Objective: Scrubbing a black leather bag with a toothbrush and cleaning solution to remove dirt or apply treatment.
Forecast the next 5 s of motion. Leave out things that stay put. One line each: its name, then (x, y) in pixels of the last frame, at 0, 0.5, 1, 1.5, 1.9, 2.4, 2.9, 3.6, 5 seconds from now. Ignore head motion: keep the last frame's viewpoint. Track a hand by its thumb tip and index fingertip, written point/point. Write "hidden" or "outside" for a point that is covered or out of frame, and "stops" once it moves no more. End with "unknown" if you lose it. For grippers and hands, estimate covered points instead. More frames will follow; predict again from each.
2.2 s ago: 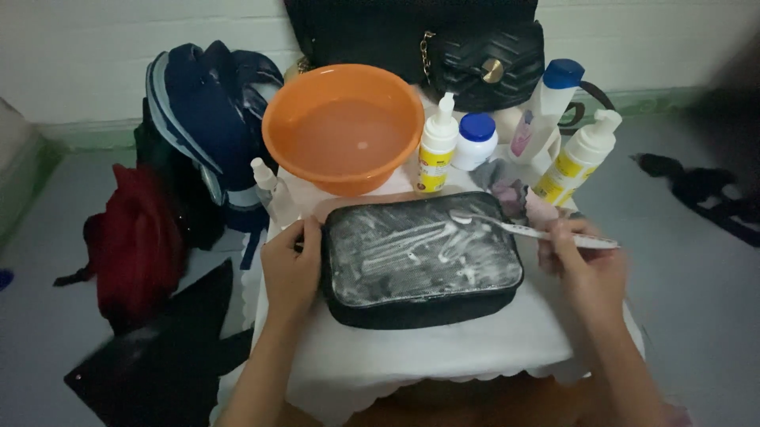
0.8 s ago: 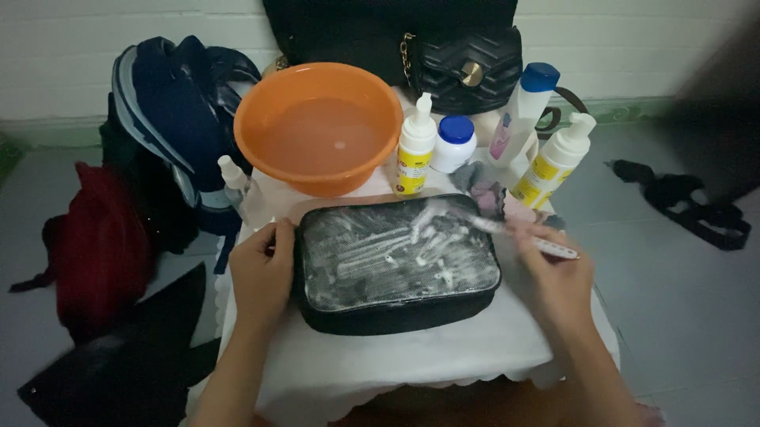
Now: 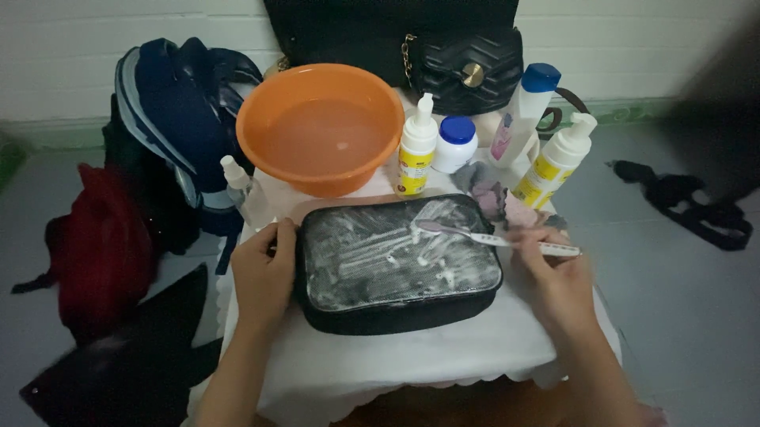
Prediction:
white and pink toothbrush: (499, 241) (514, 238) (540, 233) (547, 234) (548, 248) (547, 249) (531, 241) (515, 238) (484, 255)
right hand: (529, 222)/(519, 238) (544, 220)/(531, 232) (563, 221)/(550, 234) (575, 229)/(560, 240) (590, 231)/(573, 244) (587, 228)/(563, 244) (566, 221)/(548, 240) (545, 226)/(531, 235) (496, 260)/(492, 254)

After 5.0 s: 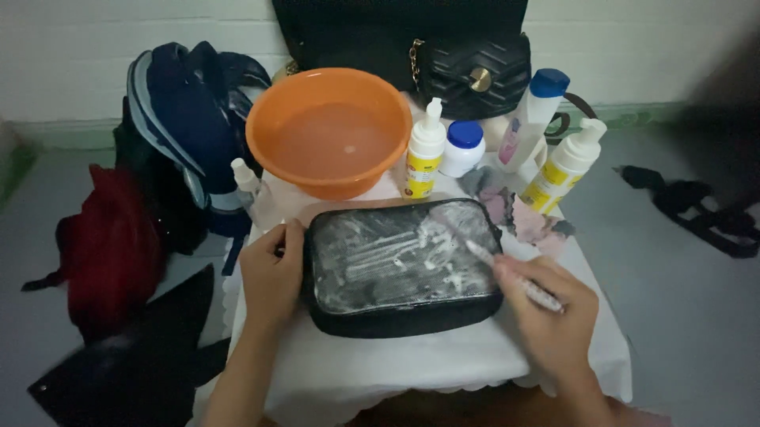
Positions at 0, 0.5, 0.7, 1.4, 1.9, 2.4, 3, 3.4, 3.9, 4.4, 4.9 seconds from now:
white and pink toothbrush: (493, 260) (419, 295) (430, 276) (409, 280) (379, 287) (395, 298) (413, 336) (432, 358) (479, 360) (448, 360) (465, 352)
right hand: (506, 265)/(501, 258) (428, 296)/(421, 290) (431, 290)/(426, 279) (411, 282)/(405, 277) (389, 288)/(377, 279) (406, 309)/(394, 289) (425, 331)/(429, 350) (451, 363)/(453, 378) (489, 375)/(476, 360) (461, 375)/(450, 388) (463, 388)/(455, 360)

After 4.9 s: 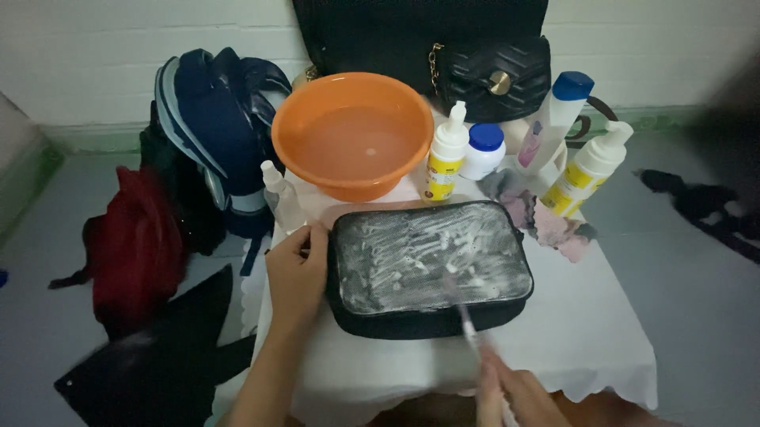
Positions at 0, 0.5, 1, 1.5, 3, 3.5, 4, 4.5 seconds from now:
white and pink toothbrush: (481, 353) (439, 359) (507, 323) (440, 322) (378, 262) (373, 269) (371, 278) (374, 271)
left hand: (321, 225)/(333, 251) (323, 224)/(338, 243) (323, 223)/(337, 247) (321, 223)/(332, 250) (322, 228)/(337, 241) (325, 227)/(339, 231) (323, 228)/(339, 238) (324, 228)/(340, 237)
right hand: (479, 389)/(470, 362) (452, 377)/(440, 350) (505, 339)/(488, 325) (441, 327)/(436, 308) (373, 280)/(362, 265) (377, 279)/(366, 266) (374, 284)/(363, 285) (382, 276)/(370, 270)

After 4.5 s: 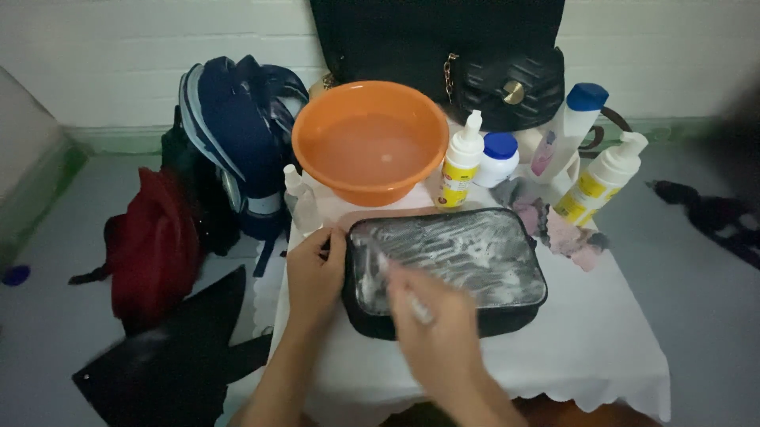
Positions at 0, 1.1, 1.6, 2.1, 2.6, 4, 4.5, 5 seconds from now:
white and pink toothbrush: (391, 272) (394, 325) (463, 360) (544, 335) (570, 243) (570, 260) (576, 264) (577, 270)
right hand: (399, 277)/(387, 271) (394, 324)/(389, 338) (474, 360)/(457, 365) (553, 347)/(545, 334) (572, 230)/(574, 241) (593, 242)/(591, 258) (587, 243)/(589, 248) (605, 247)/(598, 230)

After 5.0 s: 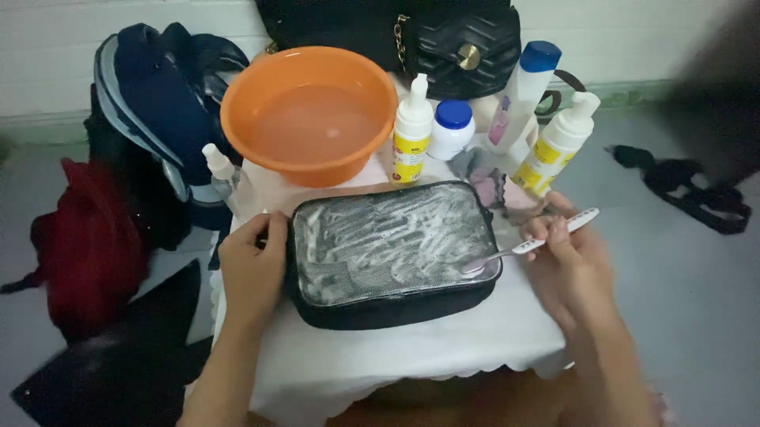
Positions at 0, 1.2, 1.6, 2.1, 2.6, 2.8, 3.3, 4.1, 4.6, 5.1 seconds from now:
white and pink toothbrush: (532, 243) (543, 248) (553, 245) (541, 249) (545, 239) (551, 224) (551, 222) (539, 213) (535, 210) (532, 203)
right hand: (559, 218)/(552, 201) (582, 211)/(564, 211) (583, 211)/(568, 214) (581, 211)/(567, 216) (593, 212)/(571, 217) (604, 207)/(578, 211) (604, 202)/(580, 207) (591, 187)/(568, 194) (583, 188)/(563, 191) (573, 187)/(555, 192)

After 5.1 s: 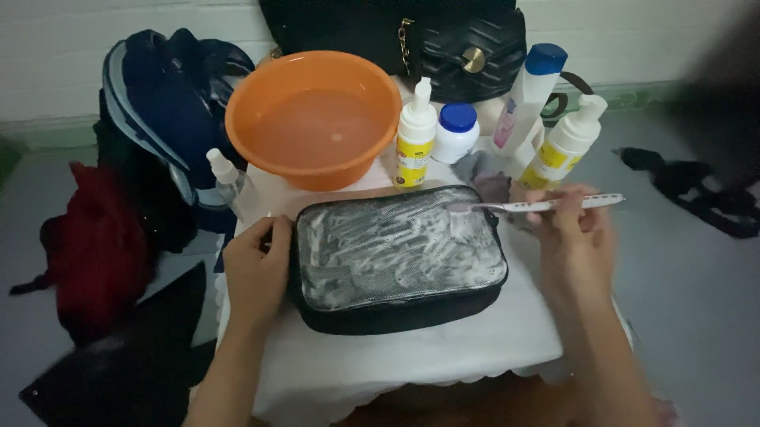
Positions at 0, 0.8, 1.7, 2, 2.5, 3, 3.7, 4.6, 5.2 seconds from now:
white and pink toothbrush: (537, 206) (534, 214) (532, 227) (537, 232) (532, 231) (532, 228) (538, 232) (528, 233) (528, 230)
right hand: (579, 191)/(560, 195) (578, 194)/(554, 199) (567, 200)/(548, 207) (568, 203)/(548, 214) (565, 206)/(546, 213) (561, 205)/(542, 217) (562, 211)/(542, 228) (565, 211)/(545, 218) (564, 212)/(544, 217)

